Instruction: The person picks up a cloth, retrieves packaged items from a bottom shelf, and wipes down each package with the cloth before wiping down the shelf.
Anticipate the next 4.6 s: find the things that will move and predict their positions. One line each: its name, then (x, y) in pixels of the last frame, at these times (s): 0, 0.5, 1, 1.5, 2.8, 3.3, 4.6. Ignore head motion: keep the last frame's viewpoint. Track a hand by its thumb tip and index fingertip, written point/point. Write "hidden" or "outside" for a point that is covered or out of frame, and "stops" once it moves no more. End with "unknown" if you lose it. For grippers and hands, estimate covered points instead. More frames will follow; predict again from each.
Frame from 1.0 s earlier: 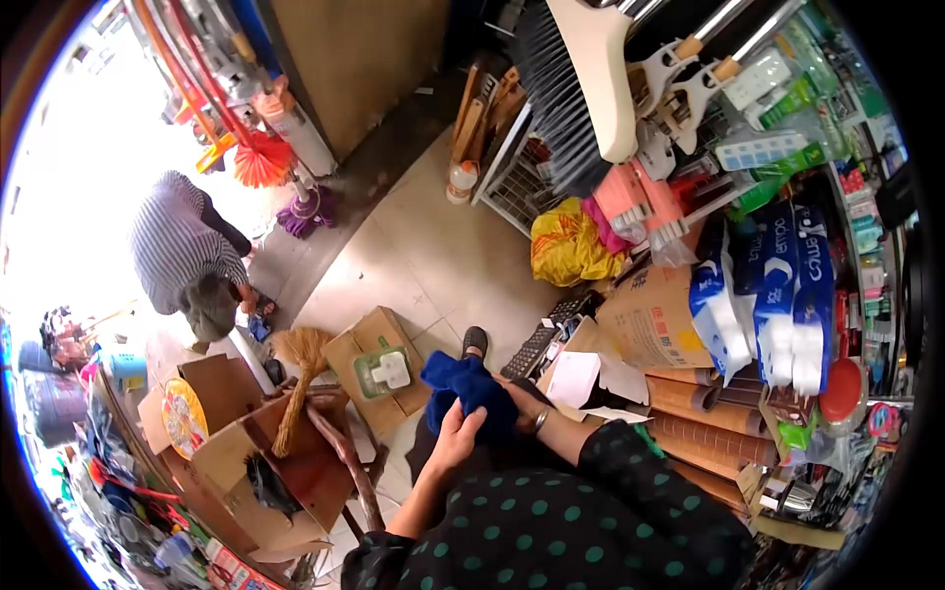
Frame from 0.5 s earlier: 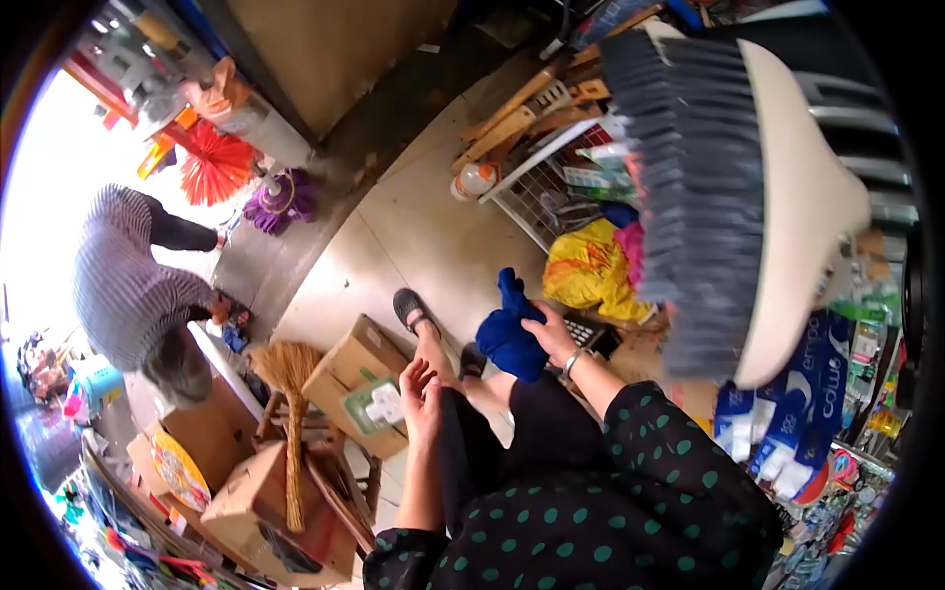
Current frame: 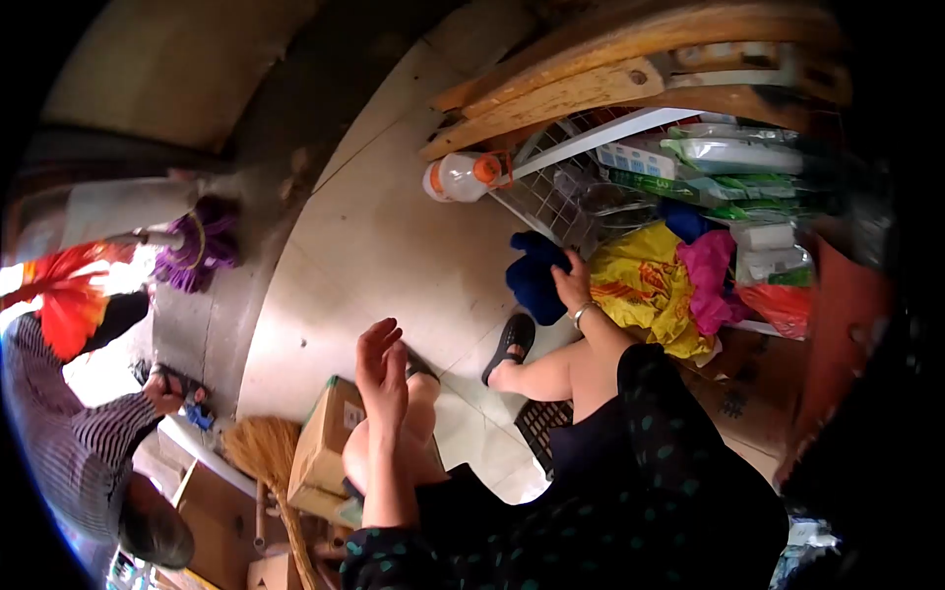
blue cloth: (537, 277) (535, 212) (554, 225) (548, 220) (510, 186) hidden (510, 210)
left hand: (397, 342)/(388, 321) (443, 312)/(422, 291) (453, 250)/(443, 233) (476, 264)/(469, 245) (435, 394)/(416, 376) (417, 391)/(405, 375) (452, 406)/(433, 388)
right hand: (551, 265)/(561, 250) (523, 208)/(528, 191) (540, 233)/(537, 218) (551, 204)/(544, 190) (508, 195)/(505, 186) (552, 141)/(556, 119) (506, 264)/(506, 257)

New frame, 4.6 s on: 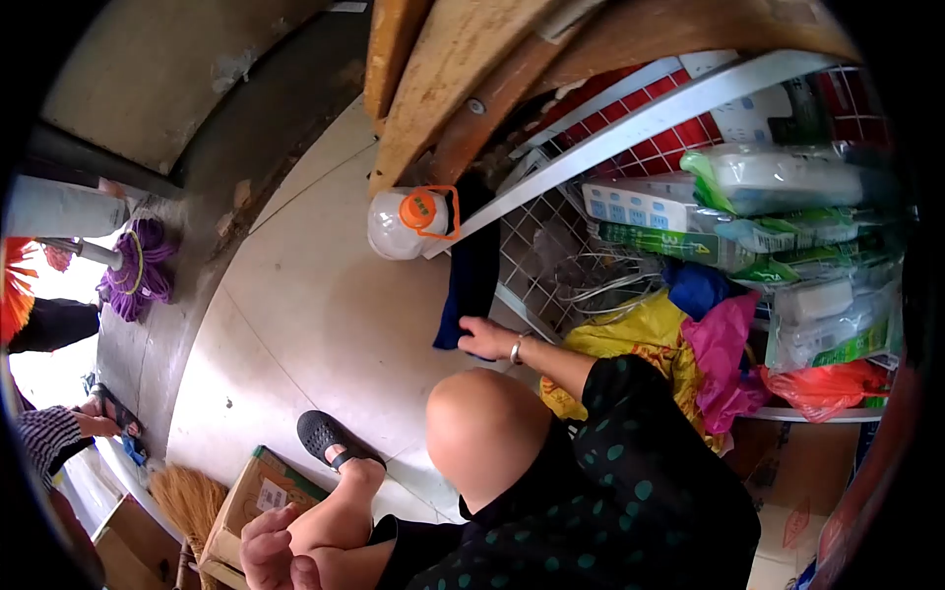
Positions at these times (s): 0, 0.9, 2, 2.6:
blue cloth: (471, 273) (512, 332) outside hidden
left hand: (304, 561)/(277, 531) (334, 520)/(315, 493) outside unknown
right hand: (460, 343)/(462, 333) (584, 453)/(588, 453) outside/(279, 564) unknown

